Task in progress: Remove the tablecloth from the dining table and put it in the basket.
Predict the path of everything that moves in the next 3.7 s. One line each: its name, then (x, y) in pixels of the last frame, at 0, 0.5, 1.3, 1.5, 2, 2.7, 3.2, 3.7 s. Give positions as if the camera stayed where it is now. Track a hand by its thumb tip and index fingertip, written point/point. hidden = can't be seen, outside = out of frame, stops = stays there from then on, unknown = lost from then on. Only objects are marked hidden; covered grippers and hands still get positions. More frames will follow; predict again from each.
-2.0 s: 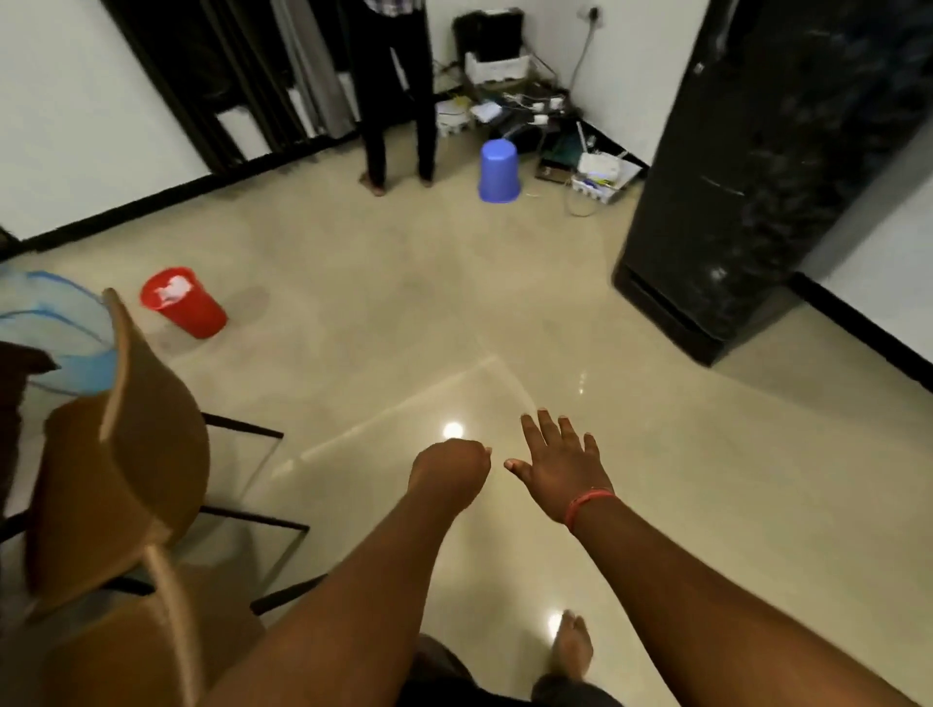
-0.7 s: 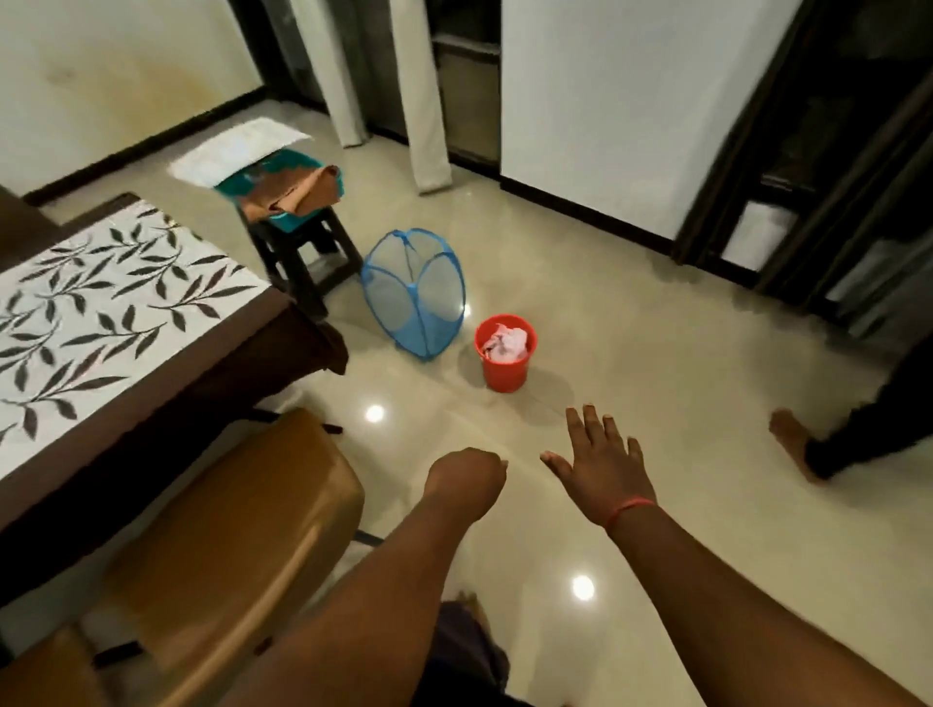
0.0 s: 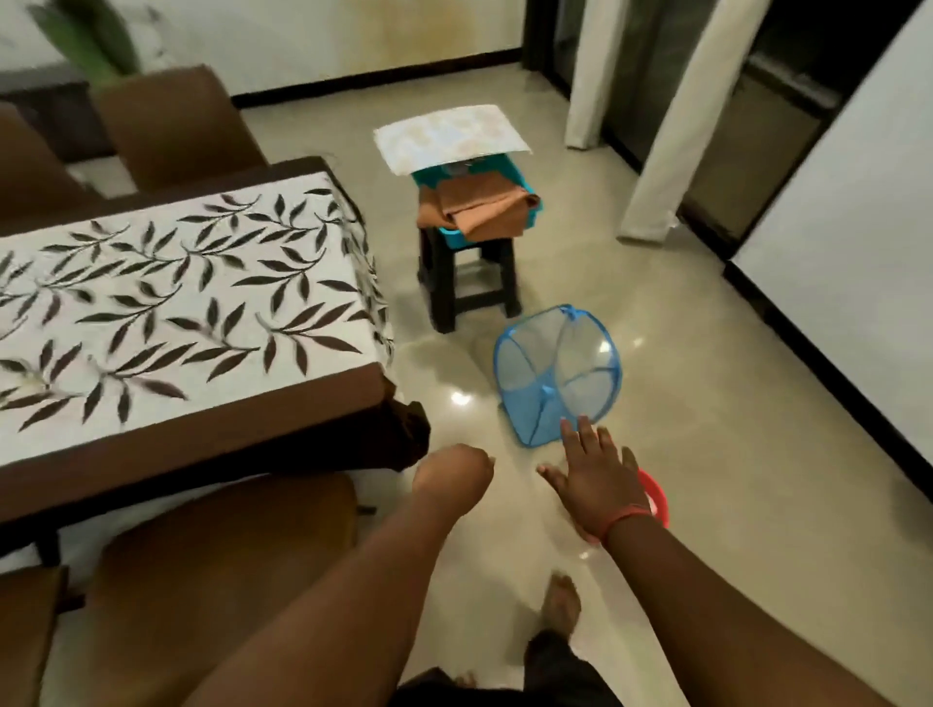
small yellow scraps: hidden (7, 420) (7, 420) (7, 420) outside outside (72, 370) (148, 351)
left hand: (487, 458)/(471, 470) (315, 372)/(316, 397) (70, 417)/(88, 438) (63, 429)/(72, 438) (55, 416)/(70, 429) (49, 416)/(69, 431) (53, 417)/(71, 431) (82, 404)/(89, 411)
right hand: (543, 461)/(567, 418) (361, 343)/(362, 311) (89, 368)/(66, 351) (41, 386)/(19, 369) outside outside outside (114, 332)/(108, 341)

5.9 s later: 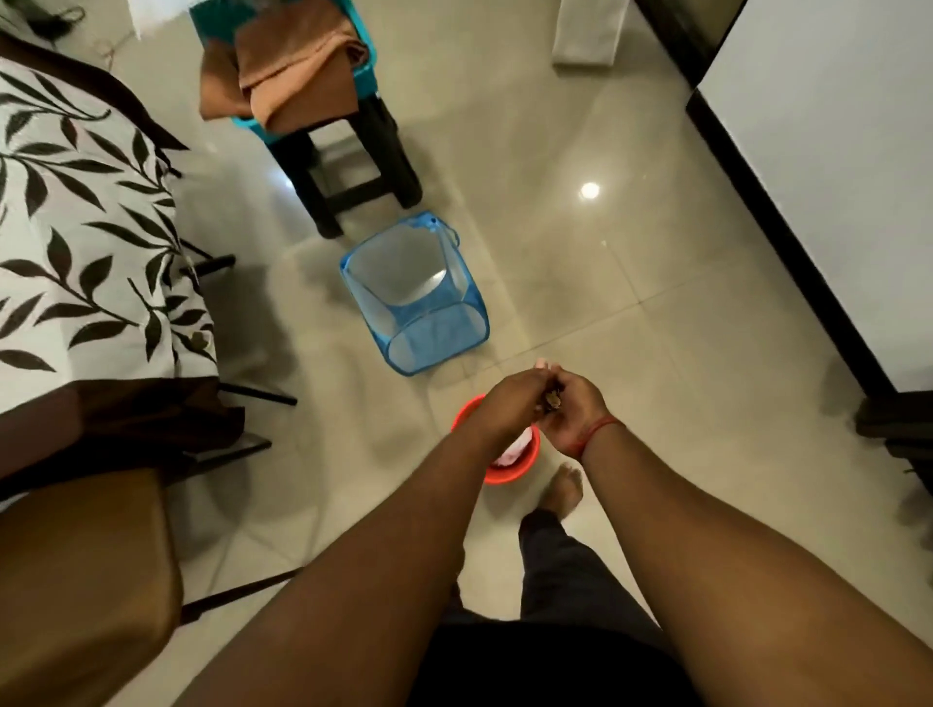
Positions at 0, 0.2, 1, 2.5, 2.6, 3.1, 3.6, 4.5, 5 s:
small yellow scraps: (553, 398) (552, 410) (511, 441) hidden hidden hidden hidden hidden hidden
left hand: (554, 371)/(557, 381) (551, 379)/(554, 393) (496, 428)/(509, 438) (621, 51)/(567, 23) (585, 17)/outside outside outside outside outside
right hand: (550, 367)/(531, 366) (551, 380)/(530, 381) (516, 446)/(519, 440) (640, 42)/outside (609, 5)/outside outside outside outside outside

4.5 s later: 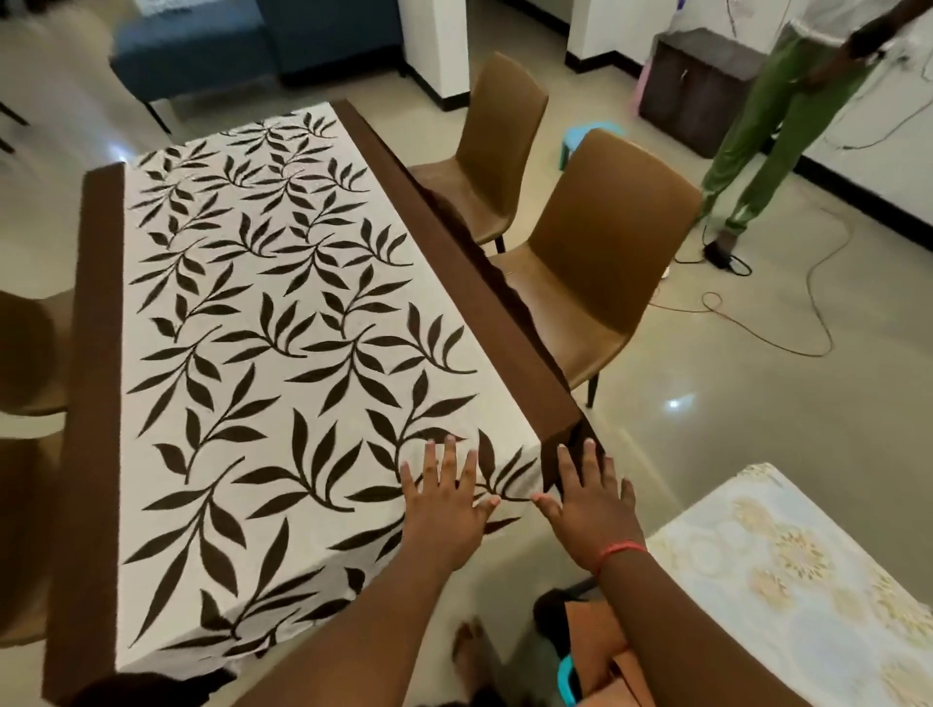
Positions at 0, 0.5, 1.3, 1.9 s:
brown and white leaf-patterned tablecloth: (284, 343) (284, 343) (265, 305) (237, 234)
left hand: (493, 493)/(470, 448) (275, 495)/(235, 485) (273, 379)/(274, 380) (180, 280)/(151, 250)
right hand: (539, 488)/(565, 445) (438, 429)/(470, 399) (258, 422)/(242, 416) (185, 243)/(175, 216)

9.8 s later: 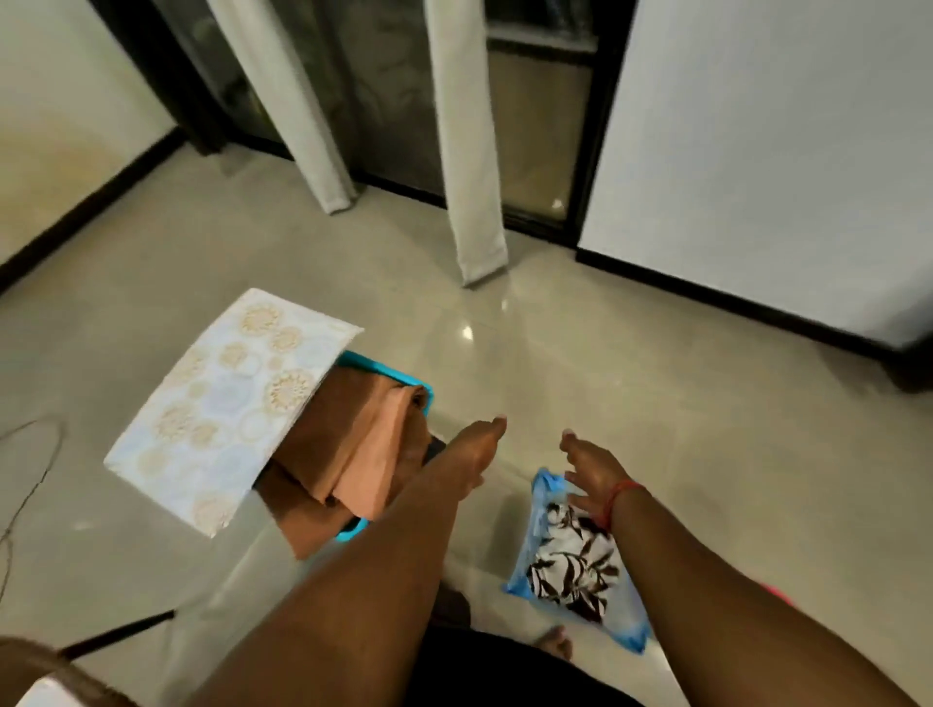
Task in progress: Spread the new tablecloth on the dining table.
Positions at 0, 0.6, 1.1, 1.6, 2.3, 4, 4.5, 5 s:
orange tablecloth: (354, 452) (354, 452) (350, 443) (362, 448) (363, 448) (8, 440) outside hidden
left hand: (504, 415)/(490, 428) (236, 392)/(270, 407) (297, 459)/(311, 467) (314, 462)/(325, 474) (314, 467)/(325, 476) unknown
right hand: (563, 434)/(556, 453) (342, 360)/(350, 383) (364, 401)/(383, 386) (365, 398)/(385, 391) (361, 397)/(381, 388) outside unknown

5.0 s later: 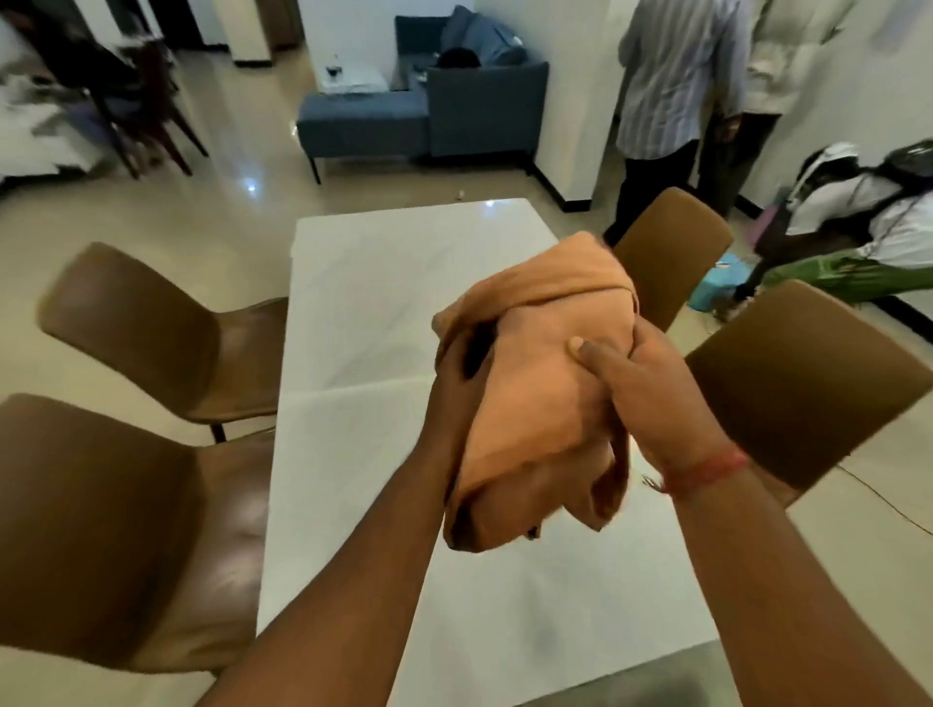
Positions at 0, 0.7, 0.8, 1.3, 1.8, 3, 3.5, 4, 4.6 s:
orange tablecloth: (542, 386) (486, 466) (491, 458) (546, 438) (517, 419) (518, 453) (530, 420) (539, 421) (522, 413)
left hand: (502, 345)/(492, 319) (408, 431)/(395, 420) (418, 413)/(409, 397) (523, 341)/(521, 313) (457, 330)/(428, 292) (498, 386)/(485, 331) (385, 381)/(378, 364) (465, 329)/(470, 317) (497, 337)/(475, 276)
right hand: (574, 330)/(584, 308) (521, 441)/(524, 410) (525, 408)/(522, 411) (519, 324)/(520, 326) (550, 294)/(535, 286) (508, 335)/(499, 333) (608, 324)/(591, 319) (539, 345)/(540, 346) (526, 348)/(514, 354)

